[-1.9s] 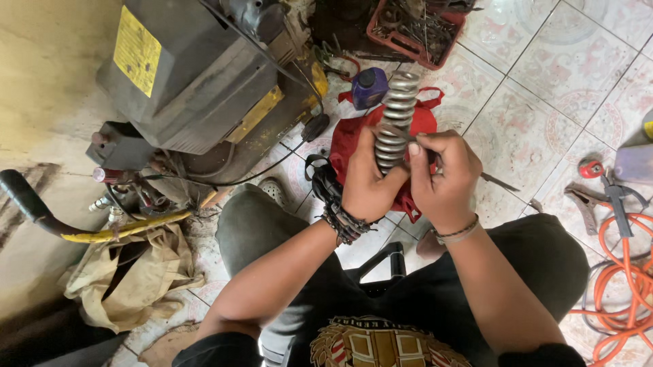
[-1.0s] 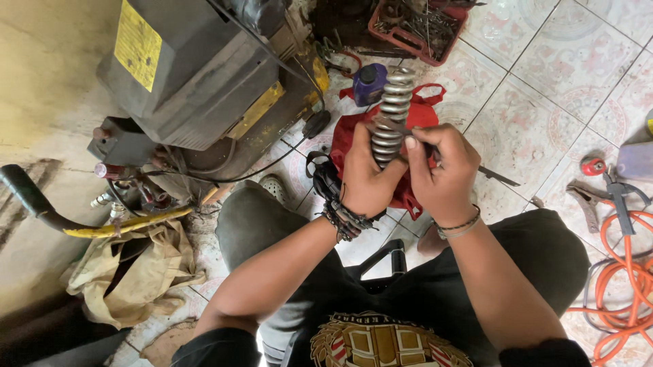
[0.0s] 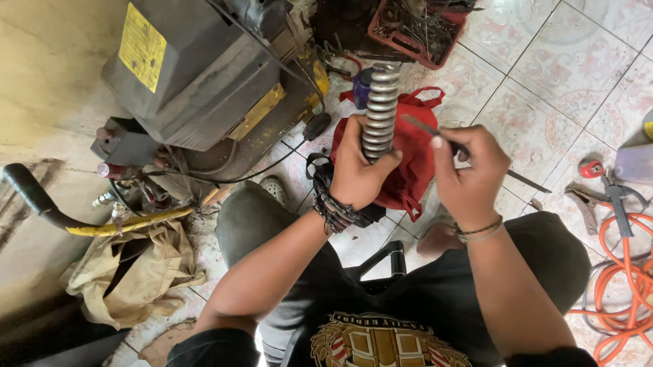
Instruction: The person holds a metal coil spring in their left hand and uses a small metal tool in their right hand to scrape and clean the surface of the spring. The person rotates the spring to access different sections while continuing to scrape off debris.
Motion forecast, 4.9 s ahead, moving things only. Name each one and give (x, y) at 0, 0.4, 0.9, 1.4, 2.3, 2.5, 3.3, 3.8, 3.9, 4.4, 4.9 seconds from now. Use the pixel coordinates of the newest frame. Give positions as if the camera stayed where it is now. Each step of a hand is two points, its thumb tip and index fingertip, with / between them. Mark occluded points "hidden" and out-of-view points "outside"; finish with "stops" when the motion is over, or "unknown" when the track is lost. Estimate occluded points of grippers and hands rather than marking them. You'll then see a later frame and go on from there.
silver metal coil spring: (381, 112) (385, 125) (395, 126) (387, 119) (389, 120) (383, 116) (385, 114) (394, 119) (394, 119) (384, 116) (387, 128)
thin dark metal scraping blade: (475, 154) (469, 158) (450, 156) (448, 157) (444, 153) (452, 158) (459, 157) (460, 155) (457, 150) (463, 156) (440, 158)
left hand: (396, 151)/(383, 131) (397, 163)/(386, 141) (404, 161)/(391, 137) (402, 155)/(381, 129) (401, 147)/(379, 127) (398, 147)/(376, 124) (402, 148)/(376, 123) (402, 148)/(382, 131) (405, 151)/(386, 131) (400, 152)/(393, 130) (399, 156)/(398, 134)
right hand: (438, 134)/(442, 133) (424, 148)/(424, 148) (410, 144)/(409, 144) (416, 144)/(418, 143) (404, 140)/(404, 139) (410, 141)/(410, 138) (414, 138)/(415, 136) (404, 137)/(406, 136) (425, 138)/(427, 136) (430, 143)/(432, 141) (417, 140)/(417, 139)

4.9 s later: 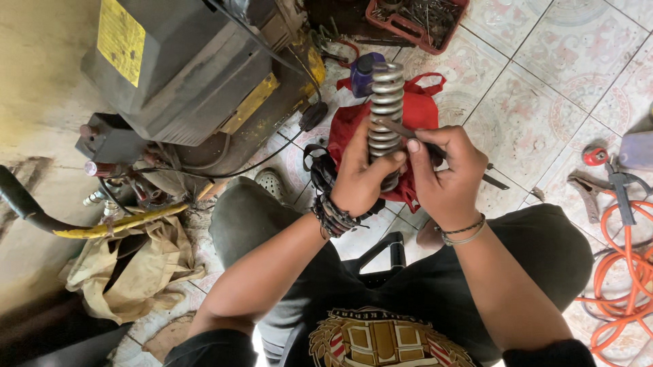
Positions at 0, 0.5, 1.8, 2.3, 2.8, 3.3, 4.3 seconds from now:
silver metal coil spring: (386, 122) (392, 125) (392, 123) (393, 114) (377, 116) (385, 128) (400, 131)
thin dark metal scraping blade: (442, 154) (451, 152) (464, 160) (463, 155) (471, 150) (464, 155) (477, 151)
left hand: (399, 152)/(397, 129) (400, 152)/(399, 134) (394, 151)/(395, 135) (390, 147)/(389, 128) (380, 143)/(385, 129) (381, 156)/(397, 133) (390, 162)/(406, 142)
right hand: (418, 136)/(418, 134) (415, 134)/(416, 132) (417, 140)/(417, 139) (416, 139)/(416, 135) (428, 135)/(429, 134) (427, 143)/(429, 142) (421, 144)/(418, 144)

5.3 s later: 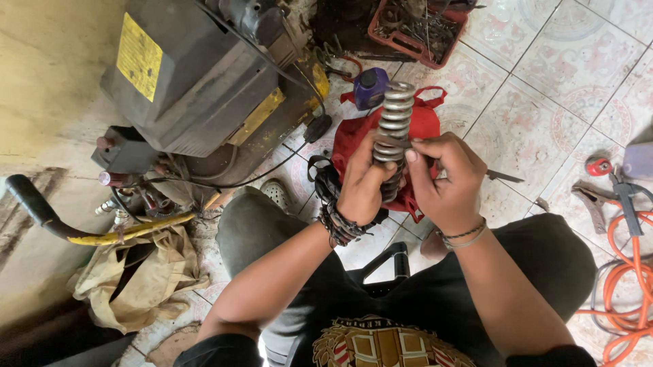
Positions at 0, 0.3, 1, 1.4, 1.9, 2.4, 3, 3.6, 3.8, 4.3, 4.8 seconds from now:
silver metal coil spring: (393, 137) (394, 134) (383, 129) (388, 127) (394, 129) (398, 127) (401, 124) (390, 121) (391, 120) (383, 125) (393, 130)
thin dark metal scraping blade: (450, 159) (450, 158) (453, 163) (486, 159) (474, 156) (486, 157) (475, 162) (452, 163) (454, 163) (475, 164) (469, 162)
left hand: (388, 162)/(396, 147) (390, 159)/(394, 143) (383, 153)/(386, 142) (389, 157)/(390, 140) (389, 164)/(393, 149) (393, 163)/(395, 144) (402, 159)/(396, 135) (397, 152)/(389, 127) (400, 152)/(391, 126) (382, 158)/(387, 131) (386, 166)/(393, 138)
right hand: (416, 146)/(415, 144) (413, 144)/(412, 142) (418, 147)/(419, 144) (431, 145)/(432, 144) (421, 150)/(421, 150) (431, 147)/(430, 149) (425, 148)/(425, 149) (416, 144)/(415, 142) (421, 146)/(421, 144) (433, 149)/(435, 149) (423, 148)/(424, 147)

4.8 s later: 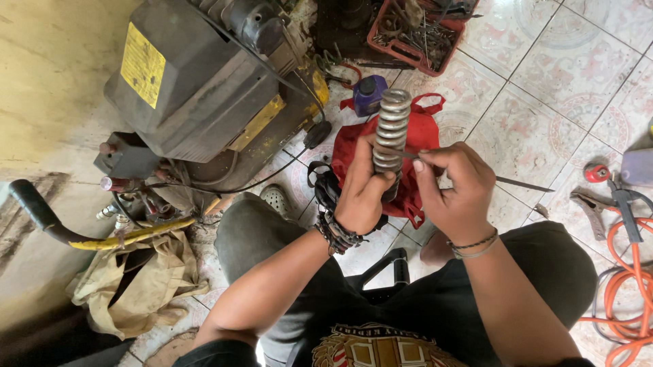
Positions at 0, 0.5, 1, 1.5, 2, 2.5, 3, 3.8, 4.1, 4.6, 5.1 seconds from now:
silver metal coil spring: (391, 138) (387, 130) (383, 130) (395, 134) (400, 135) (395, 132) (398, 134) (402, 132) (403, 131) (396, 129) (396, 129)
thin dark metal scraping blade: (465, 169) (458, 169) (467, 169) (472, 163) (475, 164) (490, 168) (484, 168) (488, 168) (495, 166) (463, 165) (459, 166)
left hand: (384, 173)/(391, 146) (384, 165)/(386, 139) (384, 162)/(381, 135) (388, 171)/(388, 143) (390, 171)/(391, 142) (386, 169)/(387, 139) (390, 166)/(388, 138) (398, 159)/(384, 130) (400, 161)/(387, 131) (398, 163)/(388, 138) (400, 164)/(386, 137)
right hand: (420, 156)/(421, 154) (418, 152)/(418, 150) (431, 153)/(433, 151) (412, 155)/(411, 154) (416, 155)/(415, 154) (427, 155)/(426, 154) (422, 155)/(419, 156) (429, 151)/(427, 153) (438, 149)/(436, 151) (423, 150)/(422, 148) (416, 149)/(413, 147)

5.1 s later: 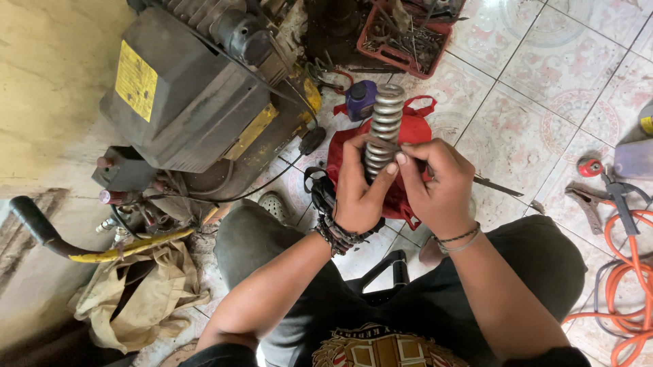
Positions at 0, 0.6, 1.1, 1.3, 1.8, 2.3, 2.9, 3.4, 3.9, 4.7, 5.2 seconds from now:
silver metal coil spring: (384, 133) (383, 137) (383, 143) (374, 143) (379, 138) (379, 140) (377, 136) (372, 139) (380, 140) (383, 137) (378, 133)
left hand: (389, 166)/(375, 141) (385, 165)/(377, 146) (372, 167)/(377, 147) (368, 166)/(375, 146) (373, 163)/(375, 144) (376, 166)/(373, 144) (374, 166)/(372, 145) (369, 164)/(369, 146) (369, 170)/(371, 152) (377, 172)/(375, 149) (377, 170)/(371, 148)

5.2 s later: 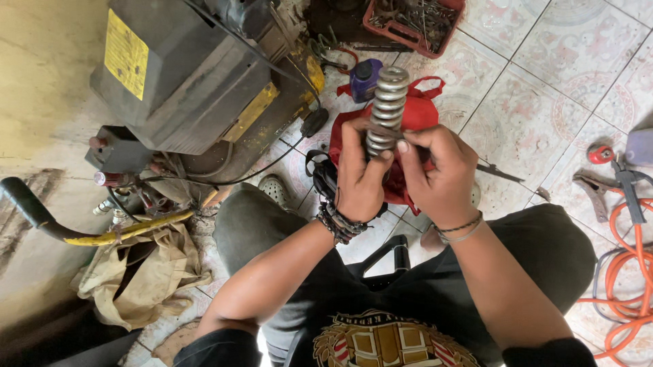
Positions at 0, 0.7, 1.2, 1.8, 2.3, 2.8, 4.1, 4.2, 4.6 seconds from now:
thin dark metal scraping blade: (447, 154) (445, 153) (440, 149) (470, 150) (474, 146) (465, 148) (458, 154) (458, 152) (464, 153)
left hand: (384, 155)/(379, 130) (381, 150)/(372, 124) (378, 142)/(372, 122) (371, 152)/(376, 130) (381, 155)/(378, 127) (385, 152)/(381, 125) (385, 148)/(372, 125) (389, 148)/(377, 127) (382, 145)/(367, 123)
right hand: (406, 139)/(406, 136) (406, 140)/(406, 137) (399, 137)/(399, 136) (422, 139)/(422, 139) (418, 138)/(417, 140) (410, 137)/(411, 136) (411, 137)/(411, 136) (401, 136)/(401, 133) (414, 137)/(414, 136)

